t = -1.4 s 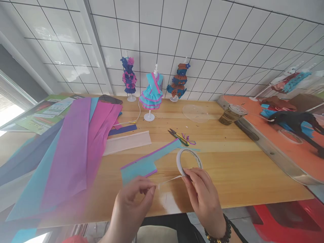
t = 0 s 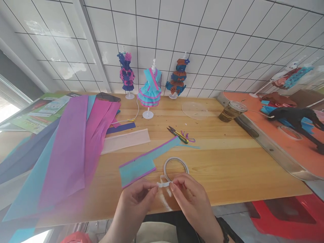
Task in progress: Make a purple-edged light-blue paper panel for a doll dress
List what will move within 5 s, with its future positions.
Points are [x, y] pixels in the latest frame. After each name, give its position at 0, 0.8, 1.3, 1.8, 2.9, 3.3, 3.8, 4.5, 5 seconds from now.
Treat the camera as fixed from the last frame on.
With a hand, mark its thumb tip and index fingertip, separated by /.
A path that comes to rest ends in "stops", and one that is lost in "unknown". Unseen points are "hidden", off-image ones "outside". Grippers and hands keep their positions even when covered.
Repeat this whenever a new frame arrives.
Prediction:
small white tape scrap: hidden hidden hidden [163, 197] [172, 175] [201, 160] [195, 160] stops
left hand: [159, 188]/[160, 190] [148, 205]/[156, 196] [151, 209]/[158, 202] [155, 210]/[159, 206] [155, 211]/[161, 206] [149, 205]/[156, 202] [146, 194]/[149, 196] [137, 198]/[142, 197] [134, 207]/[142, 206]
right hand: [174, 184]/[174, 192] [168, 197]/[170, 204] [165, 199]/[161, 204] [165, 201]/[164, 199] [178, 176]/[175, 180] [206, 163]/[208, 167] [170, 188]/[170, 181] [173, 179]/[173, 177] [157, 173]/[153, 171]

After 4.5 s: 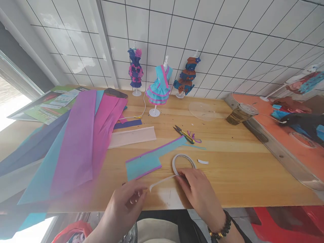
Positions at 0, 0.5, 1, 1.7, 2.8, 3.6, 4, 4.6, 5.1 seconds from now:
white double-sided tape roll: [184, 167] [183, 171] [183, 171] [183, 171] [182, 169] hidden hidden hidden [181, 154]
short light-blue paper strip with purple edge: [144, 168] [144, 168] [148, 157] [154, 143] [150, 148] stops
left hand: [144, 194]/[148, 193] [140, 201]/[148, 202] [140, 201]/[148, 202] [140, 198]/[146, 199] [136, 188]/[141, 188] [123, 172]/[126, 172] [122, 172]/[125, 174] [121, 173]/[123, 178] [121, 174]/[123, 177]
right hand: [179, 178]/[178, 176] [163, 170]/[158, 168] [169, 156]/[165, 157] [172, 158]/[168, 153] [172, 176]/[168, 173] [165, 157]/[168, 160] [167, 152]/[172, 156] [164, 151]/[168, 154] [169, 152]/[165, 155]

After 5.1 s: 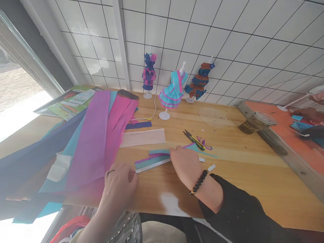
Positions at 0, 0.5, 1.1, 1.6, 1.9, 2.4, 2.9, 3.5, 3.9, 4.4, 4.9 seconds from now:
left hand: [131, 174]/[133, 177] [131, 174]/[133, 177] [131, 172]/[133, 176] [131, 172]/[133, 176] [131, 172]/[132, 177] [131, 171]/[132, 177] [126, 172]/[130, 173] [122, 182]/[134, 173] [133, 171]/[139, 164] [166, 177]/[171, 171] [166, 176]/[170, 170]
right hand: [179, 157]/[175, 159] [178, 155]/[175, 157] [177, 155]/[174, 157] [176, 155]/[174, 156] [176, 155]/[174, 156] [176, 155]/[174, 156] [176, 154]/[173, 157] [176, 155]/[174, 157] [176, 155]/[174, 158] [175, 156]/[174, 158] [180, 156]/[181, 153]

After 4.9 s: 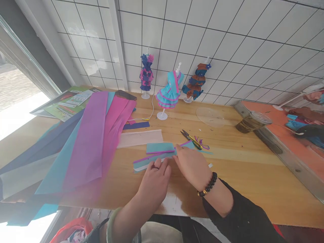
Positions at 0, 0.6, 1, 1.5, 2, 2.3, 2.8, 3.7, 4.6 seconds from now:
left hand: [163, 176]/[167, 170] [163, 176]/[168, 170] [163, 176]/[169, 170] [164, 176]/[169, 170] [147, 176]/[154, 174] [119, 176]/[124, 171] [125, 180]/[134, 172] [128, 180]/[136, 174] [129, 180]/[137, 173]
right hand: [177, 156]/[178, 153] [182, 173]/[178, 166] [180, 171]/[178, 167] [180, 171]/[178, 168] [173, 174]/[167, 169] [138, 174]/[140, 175] [153, 164]/[151, 169] [195, 151]/[194, 152] [175, 177]/[175, 169]

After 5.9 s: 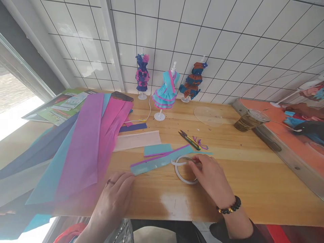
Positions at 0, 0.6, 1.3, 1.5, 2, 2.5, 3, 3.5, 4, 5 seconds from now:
white double-sided tape roll: [187, 169] [187, 170] [187, 170] [187, 170] [187, 170] [186, 169] [191, 159] stops
short light-blue paper strip with purple edge: [158, 150] [156, 150] [170, 148] [165, 179] [158, 199] [157, 195] [156, 195] [156, 194] [156, 195] [149, 184]
left hand: [127, 184]/[135, 180] [125, 183]/[133, 180] [126, 180]/[129, 172] [127, 179]/[130, 171] [148, 196]/[153, 186] [149, 195]/[153, 192] [149, 194]/[154, 197] [148, 193]/[152, 195] [148, 194]/[152, 197] [134, 187]/[130, 167]
right hand: [191, 162]/[193, 162] [168, 149]/[169, 150] [185, 157]/[183, 145] [186, 190]/[179, 171] [170, 206]/[167, 200] [193, 162]/[192, 162] [200, 153]/[199, 156] [187, 160]/[187, 158] [183, 157]/[184, 161] [161, 177]/[157, 178]

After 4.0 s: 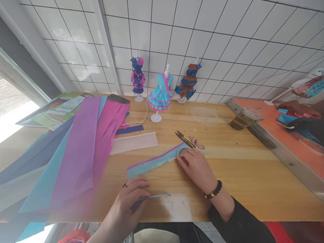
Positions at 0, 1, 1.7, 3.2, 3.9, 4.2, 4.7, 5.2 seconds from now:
short light-blue paper strip with purple edge: [153, 197] [146, 186] [144, 178] [145, 177] [145, 176] stops
left hand: [145, 197]/[149, 200] [131, 190]/[127, 170] [125, 185]/[123, 171] [122, 194]/[132, 186] [122, 192]/[132, 183] [122, 192]/[133, 184] [123, 191]/[132, 182] [124, 190]/[133, 182]
right hand: [180, 158]/[182, 162] [158, 179]/[154, 180] [156, 170]/[152, 173] [161, 169]/[164, 171] [161, 170]/[159, 174] stops

